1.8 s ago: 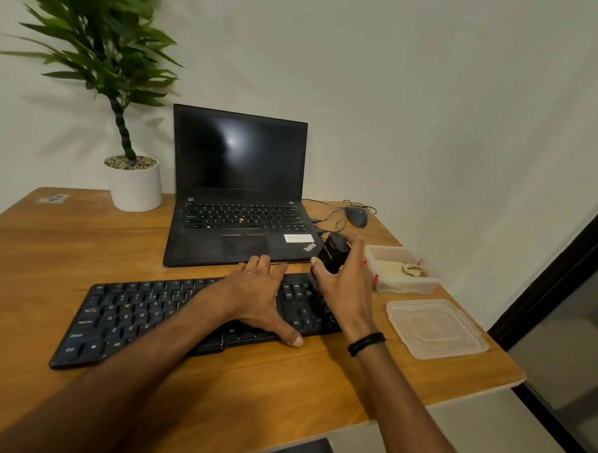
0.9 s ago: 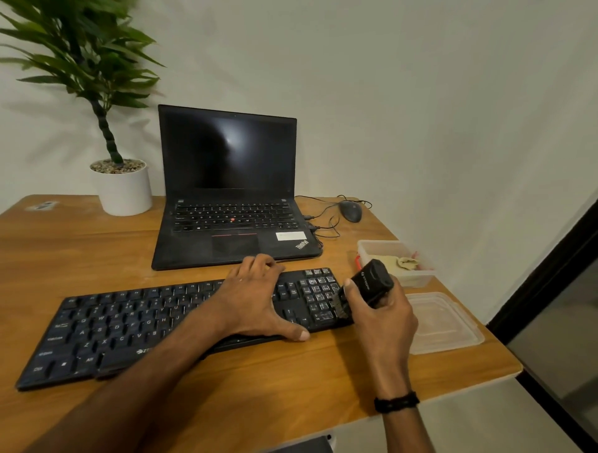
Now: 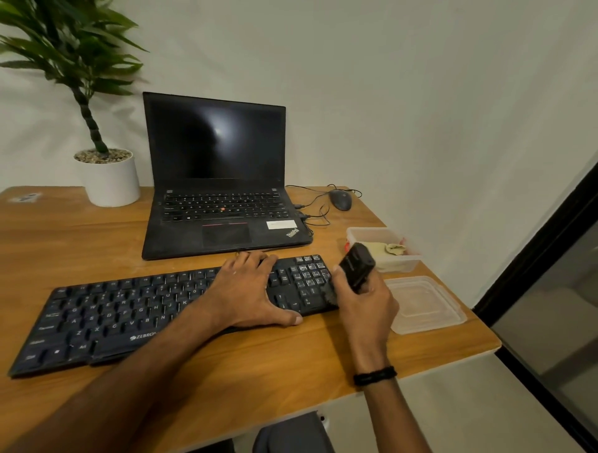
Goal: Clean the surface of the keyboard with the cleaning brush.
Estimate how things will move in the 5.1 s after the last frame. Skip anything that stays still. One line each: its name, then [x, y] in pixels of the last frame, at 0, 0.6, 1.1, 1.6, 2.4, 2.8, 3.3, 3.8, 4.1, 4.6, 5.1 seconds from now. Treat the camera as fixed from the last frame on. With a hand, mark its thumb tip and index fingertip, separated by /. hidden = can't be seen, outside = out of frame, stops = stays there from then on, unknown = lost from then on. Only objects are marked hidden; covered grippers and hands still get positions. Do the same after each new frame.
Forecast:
black cleaning brush: [351, 271] [341, 260] [325, 265] [360, 264] [349, 269] [341, 262] [370, 260] [326, 270] [342, 266] [309, 271] [327, 257]
right hand: [336, 268]/[344, 265] [323, 260]/[331, 252] [311, 263]/[322, 259] [346, 259]/[363, 246] [336, 268]/[346, 254] [325, 262]/[336, 245] [353, 254]/[376, 242] [311, 269]/[324, 251] [325, 265]/[338, 254] [296, 268]/[308, 261] [309, 255]/[320, 250]

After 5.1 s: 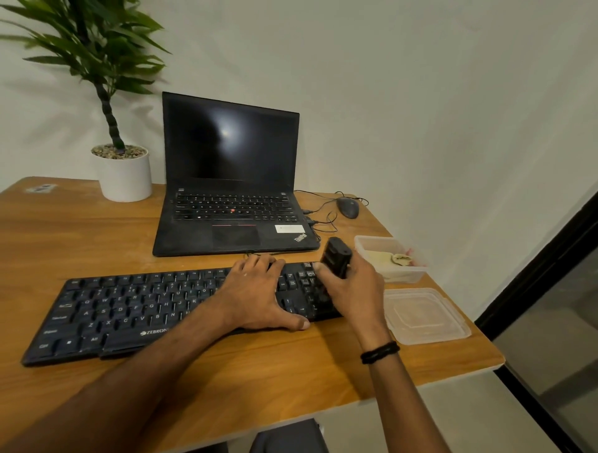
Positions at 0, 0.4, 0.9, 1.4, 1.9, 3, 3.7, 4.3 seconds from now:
black cleaning brush: [334, 263] [327, 262] [328, 264] [338, 263] [368, 249] [341, 258] [322, 249] [310, 257]
right hand: [317, 260]/[328, 256] [311, 260]/[322, 250] [316, 262]/[328, 255] [322, 263]/[334, 253] [352, 246]/[363, 245] [326, 257]/[335, 257] [306, 248]/[319, 243] [299, 255]/[309, 250]

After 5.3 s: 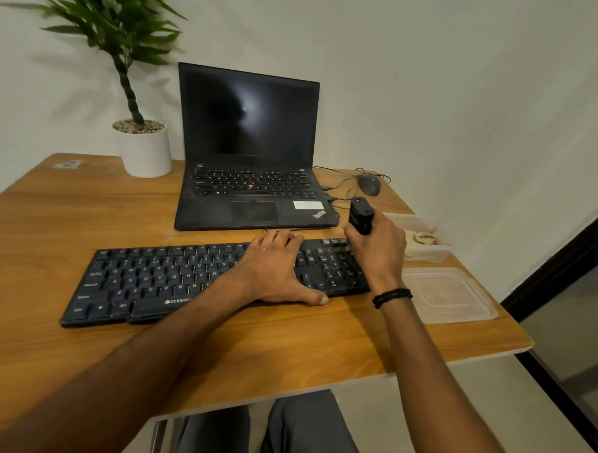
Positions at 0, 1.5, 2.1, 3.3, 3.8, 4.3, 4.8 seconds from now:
black cleaning brush: [361, 219] [366, 235] [358, 237] [337, 221] [318, 222] [355, 211] [335, 223]
left hand: [326, 300]/[303, 235] [325, 301]/[302, 235] [328, 302]/[307, 237] [327, 301]/[305, 236] [329, 305]/[300, 215] [328, 303]/[298, 211] [329, 305]/[301, 215]
right hand: [342, 220]/[356, 215] [350, 233]/[365, 229] [342, 242]/[356, 234] [324, 218]/[338, 215] [305, 224]/[316, 224] [341, 218]/[356, 216] [322, 224]/[332, 224]

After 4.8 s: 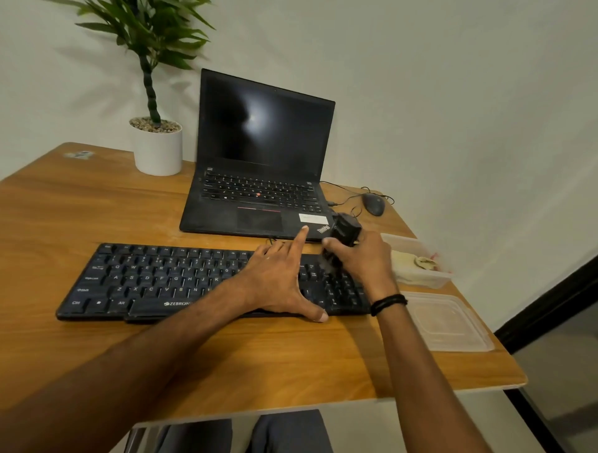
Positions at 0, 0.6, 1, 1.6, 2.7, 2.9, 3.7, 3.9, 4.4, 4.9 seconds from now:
black cleaning brush: [340, 237] [357, 233] [346, 241] [343, 251] [380, 273] [373, 283] [371, 247] [341, 250] [340, 237] [348, 231]
right hand: [327, 237]/[337, 238] [342, 237]/[357, 235] [330, 242]/[342, 243] [329, 251]/[342, 249] [358, 273]/[370, 274] [354, 281]/[364, 285] [357, 247]/[370, 245] [330, 244]/[339, 243] [330, 241]/[341, 233] [333, 232]/[344, 229]

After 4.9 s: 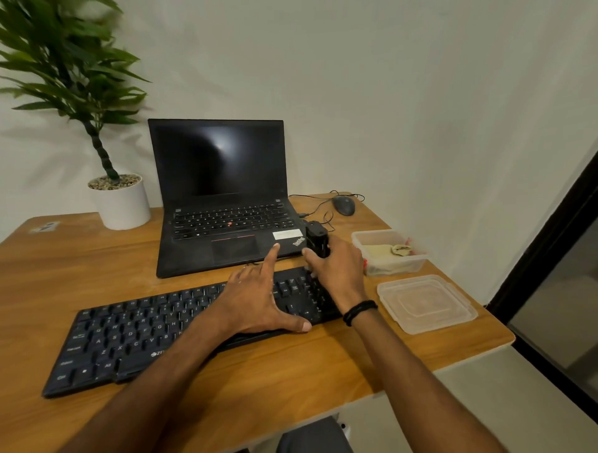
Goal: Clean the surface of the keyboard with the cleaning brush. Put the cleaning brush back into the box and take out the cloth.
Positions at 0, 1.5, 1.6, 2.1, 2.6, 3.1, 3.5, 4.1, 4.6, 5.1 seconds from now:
black cleaning brush: [317, 242] [367, 343] [347, 351] [346, 374] [343, 382] [395, 322] [441, 281] [434, 293] stops
pale yellow cloth: [389, 254] [389, 254] [389, 254] [389, 254] [389, 254] [389, 254] [389, 254] [389, 254] [370, 253] [389, 220]
left hand: [310, 327]/[278, 244] [332, 360]/[308, 345] [320, 357]/[290, 341] [330, 353]/[289, 326] [318, 355]/[276, 328] [367, 296]/[340, 283] [388, 269]/[375, 246] [375, 285]/[372, 258] [376, 292]/[376, 264] [371, 269]/[368, 245]
right hand: [302, 247]/[313, 241] [364, 326]/[388, 331] [351, 339]/[369, 341] [340, 356]/[332, 372] [335, 367]/[327, 365] [382, 332]/[392, 319] [434, 287]/[445, 293] [405, 247]/[415, 236] [375, 259]/[383, 245] [385, 224]/[403, 220]

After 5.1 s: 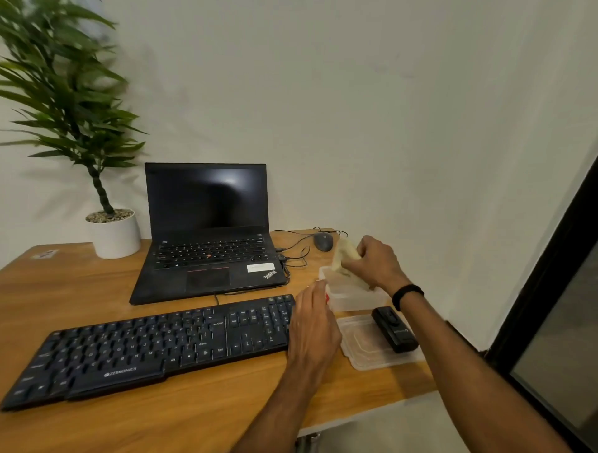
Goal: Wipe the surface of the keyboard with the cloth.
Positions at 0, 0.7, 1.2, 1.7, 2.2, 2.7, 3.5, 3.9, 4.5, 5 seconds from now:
pale yellow cloth: [346, 257] [208, 321] [115, 314] [36, 324] [65, 321] [60, 316] [21, 366] [32, 360] [28, 390] [49, 380]
left hand: [326, 303]/[325, 279] [179, 291]/[182, 283] [61, 386]/[47, 312] [66, 394]/[32, 307] [52, 408]/[28, 312] [57, 405]/[33, 312] [56, 404]/[19, 314] [58, 406]/[33, 314] [57, 410]/[42, 317] [63, 408]/[52, 317]
right hand: [343, 260]/[359, 257] [196, 309]/[213, 294] [123, 319]/[126, 317] [42, 340]/[50, 340] [72, 331]/[86, 324] [65, 324]/[69, 325] [48, 365]/[7, 383] [60, 353]/[17, 366] [41, 392]/[10, 400] [59, 376]/[35, 373]

